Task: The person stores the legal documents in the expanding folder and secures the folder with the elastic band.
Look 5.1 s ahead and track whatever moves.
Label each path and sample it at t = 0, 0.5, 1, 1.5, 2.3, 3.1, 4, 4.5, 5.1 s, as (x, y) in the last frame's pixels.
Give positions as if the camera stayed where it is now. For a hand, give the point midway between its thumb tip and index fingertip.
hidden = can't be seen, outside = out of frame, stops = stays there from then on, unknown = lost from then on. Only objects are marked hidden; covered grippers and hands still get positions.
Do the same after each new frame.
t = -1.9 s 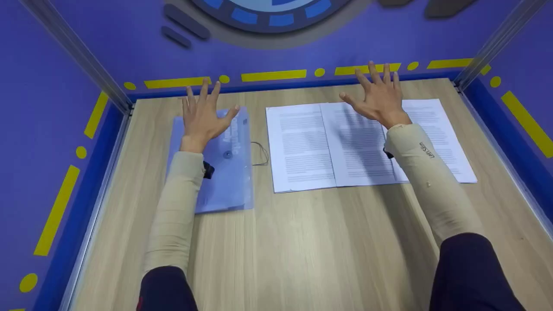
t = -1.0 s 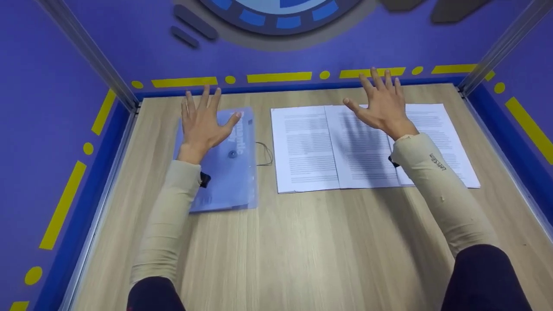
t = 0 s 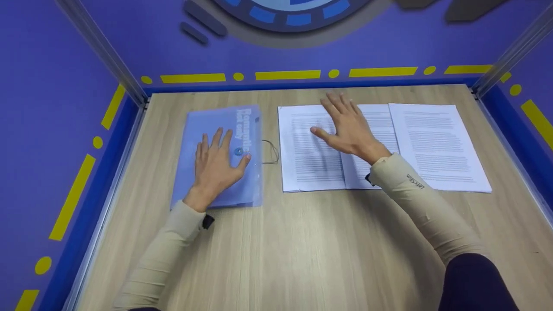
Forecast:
left hand: (243, 146) (249, 165) (254, 179) (257, 183) (256, 182) (250, 177) (230, 174) (218, 171) (211, 170)
right hand: (319, 118) (295, 134) (277, 148) (264, 161) unknown

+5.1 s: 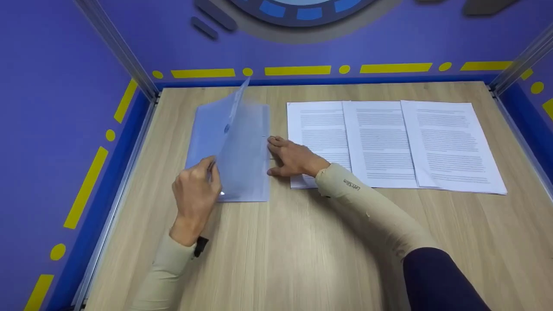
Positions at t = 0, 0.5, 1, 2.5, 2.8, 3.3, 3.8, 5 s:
right hand: (271, 160) (271, 161) (271, 161) (351, 130) (378, 127) (415, 131) (448, 138) (477, 149)

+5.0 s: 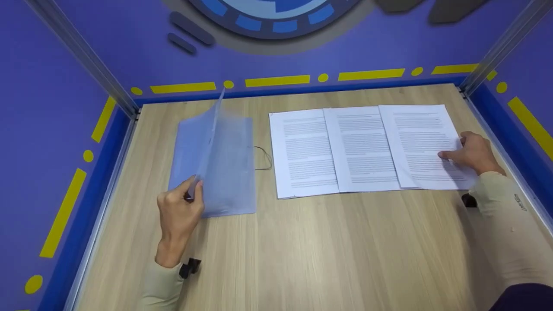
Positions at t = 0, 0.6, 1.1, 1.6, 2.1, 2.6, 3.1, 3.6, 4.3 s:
stack of printed documents: (427, 146) (426, 146) (426, 146) (425, 146) (418, 135) (409, 129) (394, 127) (368, 128) (344, 125)
right hand: (453, 148) (452, 148) (463, 146) (464, 151) (454, 147) (443, 141) (431, 136) (408, 132) (384, 128)

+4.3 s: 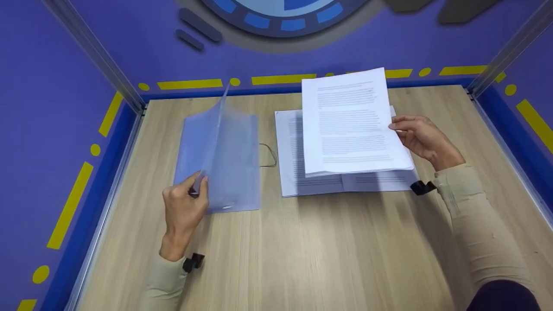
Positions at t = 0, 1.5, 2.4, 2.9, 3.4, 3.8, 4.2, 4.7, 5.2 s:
translucent blue expanding folder: (217, 160) (216, 160) (211, 159) (208, 159) stops
stack of printed documents: (351, 124) (291, 127) (265, 130) (258, 133) (252, 133) (251, 134) (255, 133) (244, 138) (239, 141)
right hand: (391, 128) (333, 120) (306, 122) (295, 124) (290, 124) (290, 125) (291, 123) (281, 131) (271, 135)

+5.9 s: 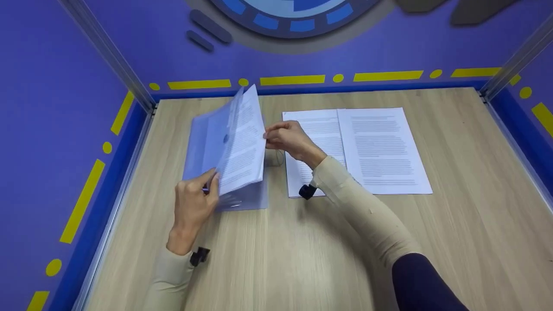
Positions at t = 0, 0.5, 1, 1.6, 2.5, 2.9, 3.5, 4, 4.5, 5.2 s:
stack of printed documents: (240, 144) (236, 145) (232, 146) (228, 148) (227, 149) (230, 151) stops
right hand: (266, 139) (256, 142) (248, 143) (241, 144) (240, 146) (247, 146) (272, 145) (308, 139) (341, 137) (379, 140)

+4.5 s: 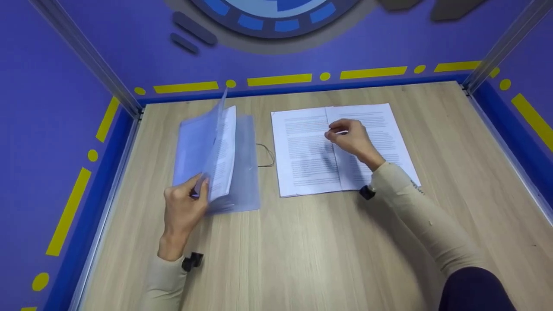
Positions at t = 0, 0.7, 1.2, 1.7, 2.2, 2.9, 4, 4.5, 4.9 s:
stack of printed documents: (372, 144) (372, 144) (372, 144) (372, 144) (372, 144) (372, 145) (373, 144) (370, 138) (363, 136)
right hand: (330, 135) (367, 136) (387, 136) (398, 142) (399, 144) (400, 143) (405, 146) (404, 143) (397, 141)

